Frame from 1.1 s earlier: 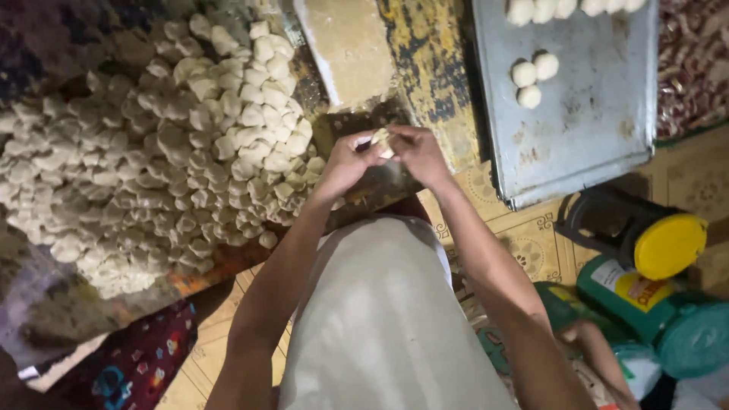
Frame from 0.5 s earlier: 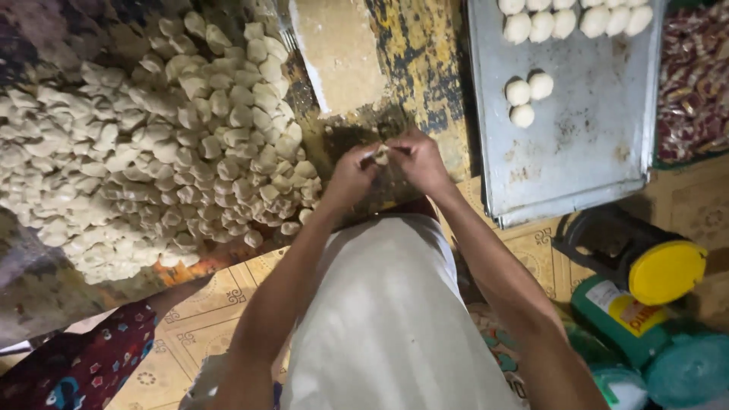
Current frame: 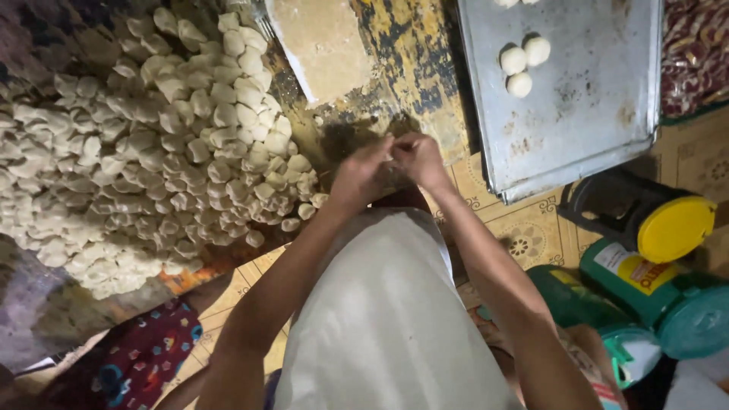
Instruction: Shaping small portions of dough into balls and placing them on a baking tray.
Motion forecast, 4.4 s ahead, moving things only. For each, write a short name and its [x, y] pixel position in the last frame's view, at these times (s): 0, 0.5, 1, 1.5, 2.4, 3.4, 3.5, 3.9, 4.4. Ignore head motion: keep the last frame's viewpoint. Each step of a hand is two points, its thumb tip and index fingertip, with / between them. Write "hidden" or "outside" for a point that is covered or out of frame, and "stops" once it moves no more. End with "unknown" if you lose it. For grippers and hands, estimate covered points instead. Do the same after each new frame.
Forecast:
small white dough ball: [388, 163] [410, 159] [539, 74] stops
small white dough ball: hidden hidden hidden hidden [341, 154] [356, 131] [355, 126] [365, 141] [397, 173]
left hand: [385, 171]/[390, 141] [384, 146]/[389, 126] [276, 103]/[272, 89] [280, 47]/[274, 25] [348, 162]/[345, 149] [367, 135]/[360, 120] [364, 135]/[358, 119] [370, 149]/[372, 135] [395, 182]/[397, 134]
right hand: [388, 155]/[387, 150] [409, 161]/[415, 151] [519, 93]/[523, 75] [418, 120]/[411, 116] [367, 102]/[371, 95] [370, 134]/[365, 119] [364, 134]/[359, 119] [378, 146]/[373, 136] [394, 152]/[392, 143]

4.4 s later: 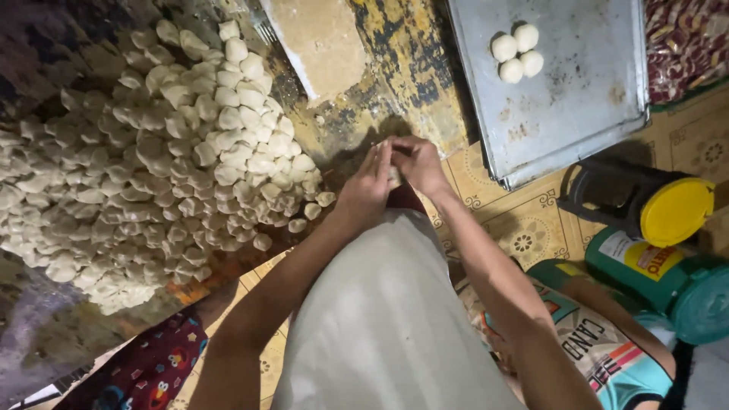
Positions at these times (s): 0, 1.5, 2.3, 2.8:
small white dough ball: [393, 175] [541, 33] stops
small white dough piece: hidden [215, 135] [330, 137] [365, 144]
left hand: [392, 185]/[390, 137] [240, 124]/[226, 118] [337, 141]/[332, 136] [370, 150]/[360, 132]
right hand: [389, 155]/[387, 146] [364, 98]/[365, 86] [343, 122]/[344, 118] [371, 144]/[369, 133]

